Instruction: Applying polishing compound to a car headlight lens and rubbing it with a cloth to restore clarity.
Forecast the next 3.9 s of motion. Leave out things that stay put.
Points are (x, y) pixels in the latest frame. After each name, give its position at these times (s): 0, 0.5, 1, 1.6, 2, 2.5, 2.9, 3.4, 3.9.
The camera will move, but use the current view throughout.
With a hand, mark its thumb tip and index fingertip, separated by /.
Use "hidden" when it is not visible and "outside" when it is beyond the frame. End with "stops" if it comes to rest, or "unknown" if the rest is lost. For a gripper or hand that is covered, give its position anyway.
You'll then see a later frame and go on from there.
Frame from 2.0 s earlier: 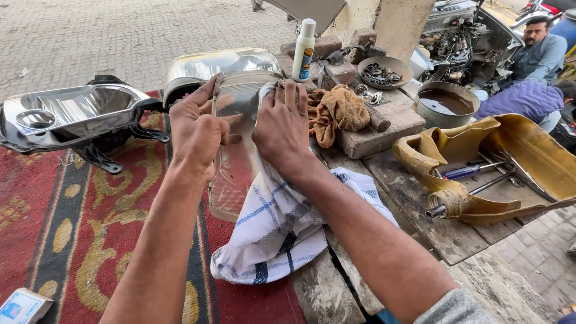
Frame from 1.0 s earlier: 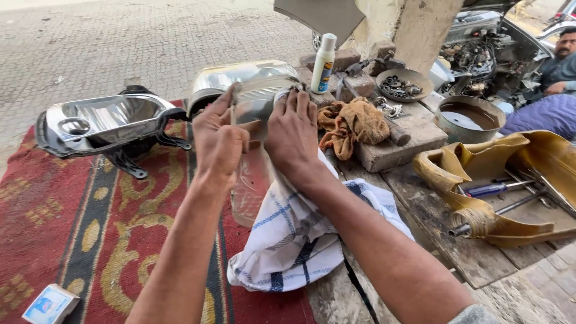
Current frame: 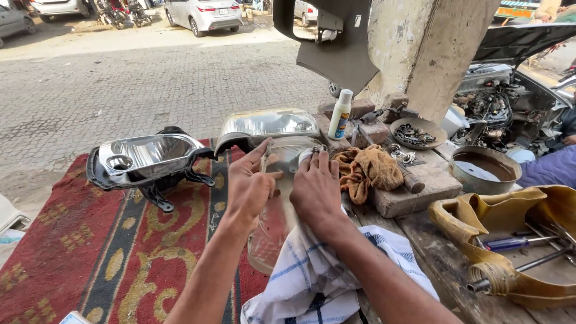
clear headlight lens: (286, 200) (280, 192) (282, 197) (279, 194) (285, 196) (285, 196) (289, 201) (236, 168) (140, 134)
white cloth with blue checks: (315, 268) (319, 272) (312, 269) (318, 275) (316, 269) (313, 265) (318, 272) (327, 237) (319, 236)
left hand: (270, 195)/(271, 135) (261, 187)/(257, 123) (266, 192)/(266, 128) (260, 186)/(253, 126) (270, 193)/(272, 132) (274, 191)/(275, 130) (273, 191)/(277, 137) (203, 153)/(189, 106) (106, 151)/(38, 98)
right hand: (307, 183)/(310, 161) (300, 196)/(292, 166) (312, 178)/(311, 150) (299, 194)/(300, 164) (294, 180)/(283, 150) (314, 166)/(318, 145) (281, 179)/(273, 162) (363, 165)/(356, 153) (363, 173)/(347, 170)

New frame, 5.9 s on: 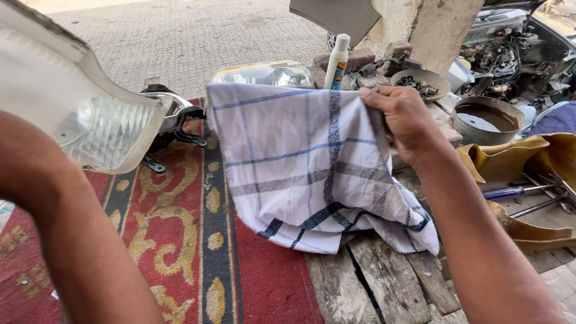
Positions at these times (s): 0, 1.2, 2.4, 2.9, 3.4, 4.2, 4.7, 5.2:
clear headlight lens: (76, 103) (133, 76) (270, 121) (280, 142) (283, 144) (275, 142) (275, 151) (280, 148)
white cloth with blue checks: (315, 167) (319, 190) (305, 193) (314, 194) (318, 191) (313, 193) stops
left hand: (6, 101)/(1, 94) (95, 114)/(24, 41) (248, 129)/(221, 63) (258, 141)/(244, 74) (258, 147)/(250, 83) (256, 142)/(246, 67) (262, 148)/(255, 73) (266, 148)/(257, 73)
right hand: (360, 96)/(362, 110) (345, 109)/(360, 76) (261, 135)/(259, 102) (267, 147)/(254, 108) (264, 141)/(253, 104) (281, 149)/(281, 104) (276, 134)/(285, 101) (275, 134)/(291, 100)

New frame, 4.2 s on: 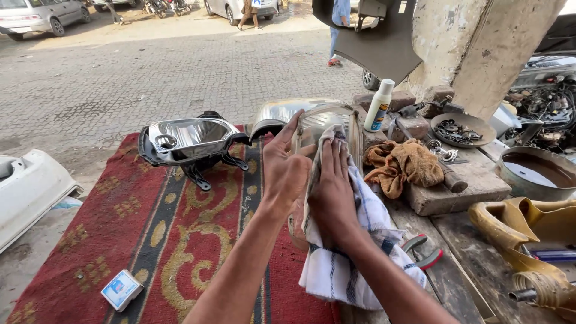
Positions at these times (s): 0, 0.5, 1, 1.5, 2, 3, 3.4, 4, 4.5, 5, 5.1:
white cloth with blue checks: (351, 225) (350, 222) (351, 222) (352, 214) (349, 213) (355, 212) (352, 207) (350, 205) (348, 203) (346, 206) (354, 207)
left hand: (306, 171)/(304, 104) (310, 177)/(311, 110) (314, 177)/(314, 110) (304, 173)/(305, 114) (305, 170)/(304, 107) (310, 172)/(310, 111) (301, 171)/(295, 107) (300, 172)/(295, 114) (311, 174)/(303, 106) stops
right hand: (323, 178)/(327, 137) (319, 164)/(331, 134) (319, 164)/(337, 134) (318, 160)/(310, 126) (315, 158)/(336, 121) (326, 155)/(323, 123) (318, 153)/(315, 118) (312, 154)/(307, 123) (316, 161)/(328, 117) (323, 156)/(330, 118) (329, 159)/(333, 119)

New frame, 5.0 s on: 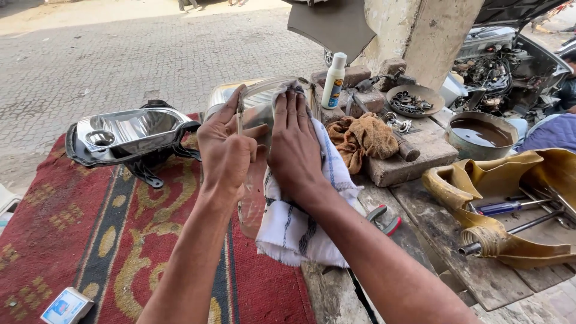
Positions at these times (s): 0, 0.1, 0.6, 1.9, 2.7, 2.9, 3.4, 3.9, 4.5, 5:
clear headlight lens: (272, 155) (276, 154) (275, 157) (262, 150) (270, 153) (276, 153) (275, 158) (284, 163) (277, 159) (278, 159)
white cloth with blue checks: (306, 187) (314, 187) (308, 190) (304, 214) (311, 213) (309, 190) (310, 191) (312, 201) (301, 189) (308, 187)
left hand: (256, 158)/(241, 85) (260, 159)/(246, 87) (253, 159)/(241, 87) (245, 151)/(233, 78) (252, 151)/(233, 82) (255, 156)/(245, 85) (260, 158)/(251, 90) (259, 161)/(256, 94) (261, 154)/(263, 88) (262, 151)/(265, 90)
right hand: (278, 138)/(281, 97) (284, 141)/(285, 98) (275, 137)/(275, 97) (280, 177)/(272, 131) (282, 178)/(279, 130) (273, 143)/(265, 105) (271, 134)/(280, 101) (272, 157)/(257, 119) (294, 134)/(289, 104) (293, 139)/(291, 116)

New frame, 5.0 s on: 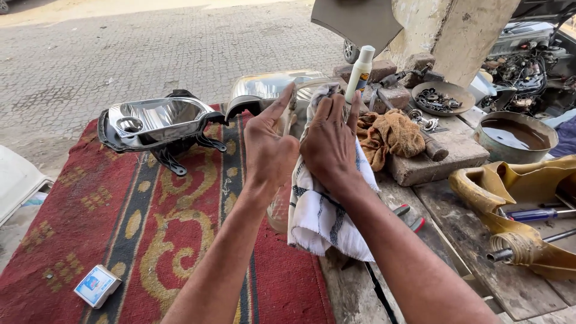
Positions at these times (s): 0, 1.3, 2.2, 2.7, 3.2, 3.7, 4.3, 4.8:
clear headlight lens: (304, 155) (274, 143) (285, 94) (297, 192) (284, 149) (254, 109) (289, 121) (306, 147)
white cloth with blue checks: (330, 184) (394, 218) (363, 231) (396, 223) (384, 202) (376, 166) (387, 201) (318, 209)
left hand: (288, 146)/(295, 84) (249, 123)/(235, 72) (253, 99)/(202, 79) (288, 134)/(313, 131) (262, 144)/(259, 90) (211, 110)/(224, 70) (266, 131)/(231, 59) (291, 153)/(290, 93)
right hand: (317, 135)/(316, 113) (411, 133)/(420, 137) (340, 127)/(349, 156) (348, 114)/(343, 136) (376, 131)/(375, 103) (416, 77)/(402, 82) (390, 97)/(415, 74) (292, 165)/(285, 128)

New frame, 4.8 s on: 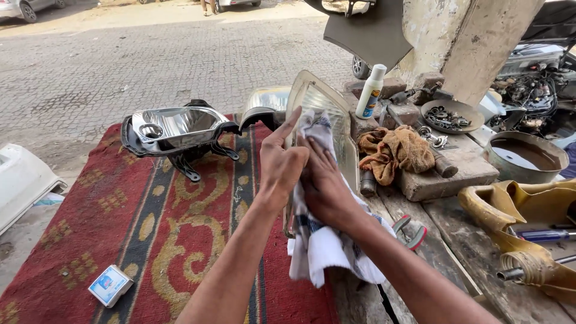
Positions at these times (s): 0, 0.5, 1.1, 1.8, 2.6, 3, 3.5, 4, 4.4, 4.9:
clear headlight lens: (320, 155) (326, 160) (325, 165) (327, 161) (317, 160) (322, 162) (325, 164) (325, 160) (318, 156) (318, 157)
white cloth with blue checks: (328, 216) (335, 203) (331, 211) (341, 197) (330, 218) (332, 215) (339, 207) (342, 199) (335, 216) (333, 200)
left hand: (304, 161)/(306, 104) (312, 163)/(308, 112) (314, 167)/(321, 124) (309, 166)/(317, 117) (301, 163)/(309, 114) (301, 164)/(310, 116) (306, 163)/(309, 121) (307, 164)/(315, 118) (296, 160)/(303, 114) (296, 160)/(301, 114)
right hand: (304, 172)/(299, 136) (313, 156)/(311, 118) (314, 161)/(317, 122) (318, 147)/(331, 114) (307, 171)/(320, 151) (302, 167)/(303, 140) (312, 153)/(329, 133) (310, 145)/(320, 136) (311, 170)/(323, 155) (304, 154)/(307, 115)

